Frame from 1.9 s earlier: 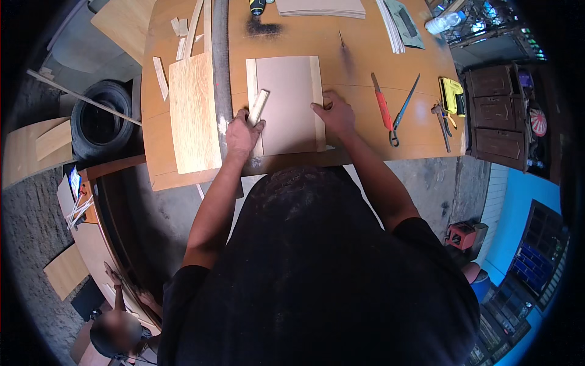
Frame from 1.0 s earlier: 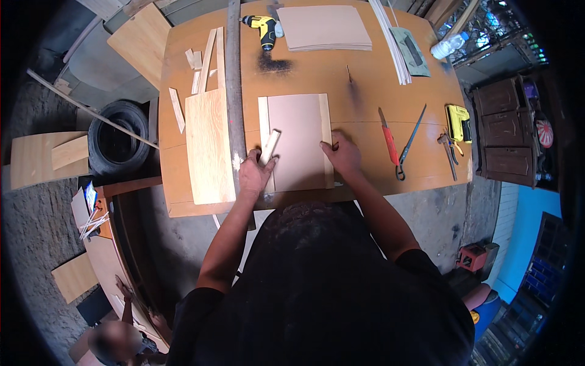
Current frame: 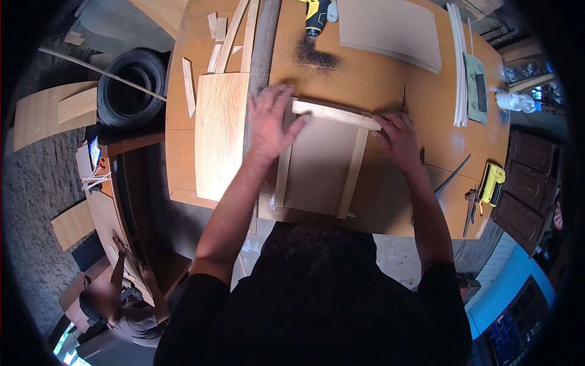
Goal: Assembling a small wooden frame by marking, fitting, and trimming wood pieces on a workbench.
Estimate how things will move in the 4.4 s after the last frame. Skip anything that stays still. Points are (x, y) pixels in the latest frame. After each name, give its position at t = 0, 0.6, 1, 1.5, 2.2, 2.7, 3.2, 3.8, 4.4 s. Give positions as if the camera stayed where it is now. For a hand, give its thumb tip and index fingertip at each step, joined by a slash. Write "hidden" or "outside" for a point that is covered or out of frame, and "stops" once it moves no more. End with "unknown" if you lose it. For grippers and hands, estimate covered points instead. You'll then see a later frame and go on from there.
short wooden strip: (335, 113) (331, 111) (333, 130) (329, 124) (330, 126) (327, 130) (324, 130) (326, 131) (329, 130)
long notched wooden strip: (285, 154) (285, 154) (285, 172) stops
long notched wooden strip: (356, 166) (356, 166) (356, 166) (356, 166) (357, 166) (351, 179) (350, 181) (351, 180) (354, 178)
left hand: (307, 119)/(293, 89) (302, 126)/(283, 105) (302, 144)/(284, 122) (293, 138)/(284, 122) (293, 136)/(290, 120) (290, 134)/(287, 120) (285, 133)/(283, 119) stops
right hand: (375, 134)/(375, 117) (371, 129)/(370, 112) (372, 147)/(371, 130) (370, 139)/(368, 122) (374, 135)/(375, 107) (365, 149)/(366, 124) (362, 145)/(366, 135) (370, 137)/(371, 133) (366, 147)/(367, 128)

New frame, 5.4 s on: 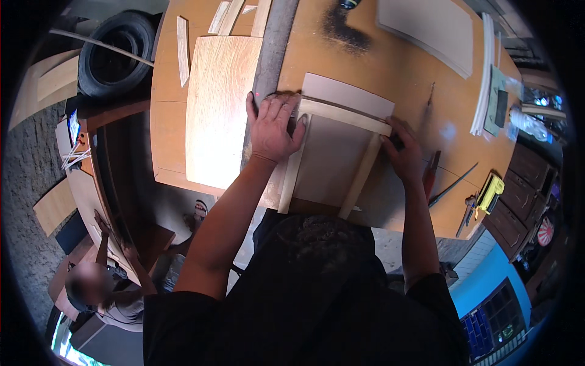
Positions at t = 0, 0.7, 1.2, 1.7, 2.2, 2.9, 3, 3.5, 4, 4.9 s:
long notched wooden strip: (294, 157) (293, 151) (289, 150) (281, 162) (292, 153) (291, 156) (291, 158) (296, 157) stops
left hand: (302, 120)/(298, 98) (308, 112)/(295, 88) (310, 111)/(311, 89) (299, 124)/(299, 104) (312, 115)/(296, 89) (309, 127)/(292, 103) (310, 125)/(292, 104) (310, 122)/(292, 105) stops
right hand: (384, 138)/(390, 119) (364, 130)/(389, 114) (370, 139)/(385, 114) (370, 100)/(374, 83) (372, 129)/(389, 110) (375, 128)/(383, 112) stops

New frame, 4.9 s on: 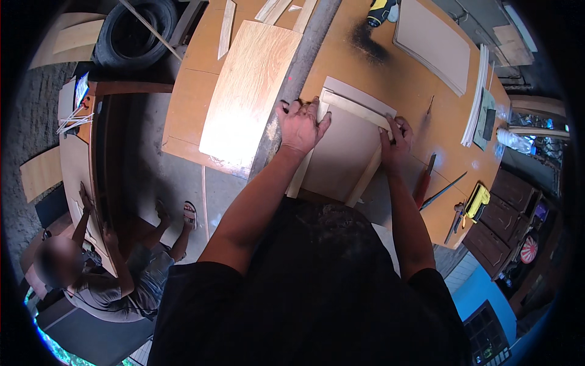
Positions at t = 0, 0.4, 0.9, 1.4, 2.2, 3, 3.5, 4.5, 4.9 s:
short wooden strip: (356, 109) (357, 107) (358, 107) (361, 109) (344, 105) (345, 105) (345, 110) (353, 115) (358, 115)
long notched wooden strip: (309, 146) (309, 145) (310, 146) (308, 146) (292, 142) (291, 142) (296, 143) (305, 145) (307, 146)
long notched wooden strip: (373, 164) (372, 162) (375, 162) (373, 166) (349, 162) (352, 163) (354, 167) (367, 172) (371, 172)
left hand: (328, 114)/(314, 100) (328, 115)/(316, 95) (328, 115)/(328, 96) (327, 115)/(326, 96) (309, 114)/(304, 92) (307, 112)/(303, 90) (310, 118)/(306, 98) (320, 123)/(319, 102) (326, 121)/(324, 100)
right hand: (382, 131)/(388, 118) (381, 129)/(386, 115) (381, 128)/(387, 114) (384, 128)/(405, 115) (364, 132)/(381, 126) (365, 131)/(388, 121) (367, 135)/(384, 126) (378, 140)/(388, 137) (382, 139)/(391, 135)

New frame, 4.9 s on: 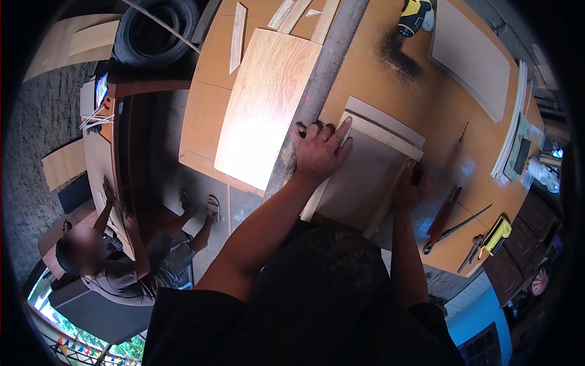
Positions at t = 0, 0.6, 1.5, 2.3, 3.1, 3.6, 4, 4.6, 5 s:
short wooden strip: (384, 136) (386, 135) (381, 139) (374, 142) (371, 139) (370, 136) stops
left hand: (348, 142)/(348, 120) (349, 142)/(350, 120) (346, 144)/(348, 123) (339, 148)/(340, 125) (333, 143)/(333, 121) (331, 139)/(330, 117) stops
right hand: (407, 163)/(418, 159) (409, 163)/(421, 158) (407, 166)/(418, 162) (400, 171)/(412, 166) (396, 166)/(410, 160) (396, 163)/(409, 158) (400, 161)/(408, 156) stops

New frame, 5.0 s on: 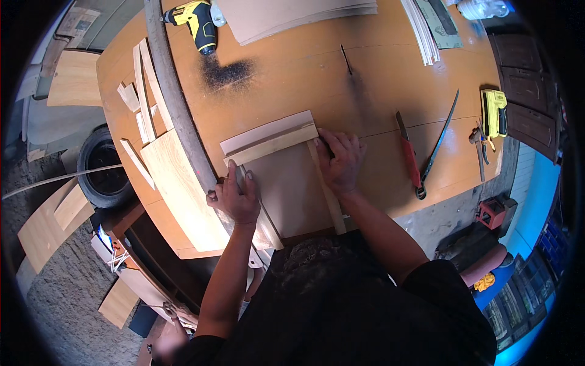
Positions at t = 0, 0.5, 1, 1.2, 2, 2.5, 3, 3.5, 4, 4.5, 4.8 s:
short wooden strip: (271, 145) (271, 144) (272, 143) (272, 142) (277, 124) (273, 122) (269, 126) (267, 131) stops
long notched wooden strip: (256, 205) (256, 205) (255, 205) (256, 207) (259, 219) stops
red utility knife: (409, 154) (409, 154) (409, 154) (409, 154) (409, 154) (409, 154) (407, 140) (391, 145) (364, 154) (360, 135) (363, 125)
left hand: (248, 174)/(231, 161) (248, 174)/(231, 161) (250, 173)/(232, 160) (251, 171)/(234, 158) (256, 157)/(240, 144) (267, 143)/(278, 117) (266, 145)/(273, 124) (264, 157)/(268, 130) (263, 162)/(266, 131) stops
right hand: (318, 140)/(321, 130) (317, 141)/(320, 130) (323, 141)/(321, 131) (320, 134)/(322, 132) (320, 107)/(330, 104) (319, 100)/(329, 99) (396, 131)/(410, 113) (388, 139)/(383, 122) (357, 122)/(341, 118) (370, 74)/(309, 95) (375, 88)/(317, 90)

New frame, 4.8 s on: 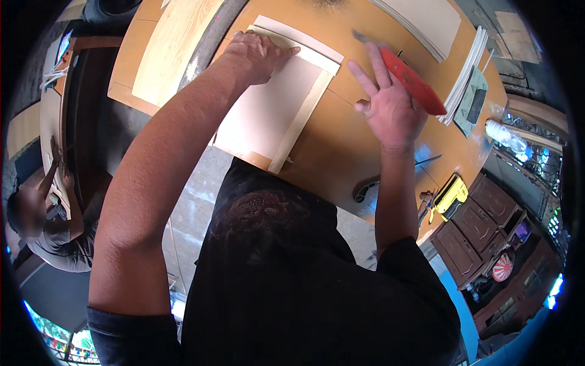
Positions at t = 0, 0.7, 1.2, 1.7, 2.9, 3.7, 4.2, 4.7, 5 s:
red utility knife: (405, 77) (375, 76) (357, 54) (349, 57) (333, 109) (310, 104) stops
right hand: (417, 77)/(376, 47) (351, 64)/(353, 64) (328, 55)/(338, 62) (316, 62)/(334, 67) (323, 108)/(339, 91) (312, 92)/(317, 97) stops

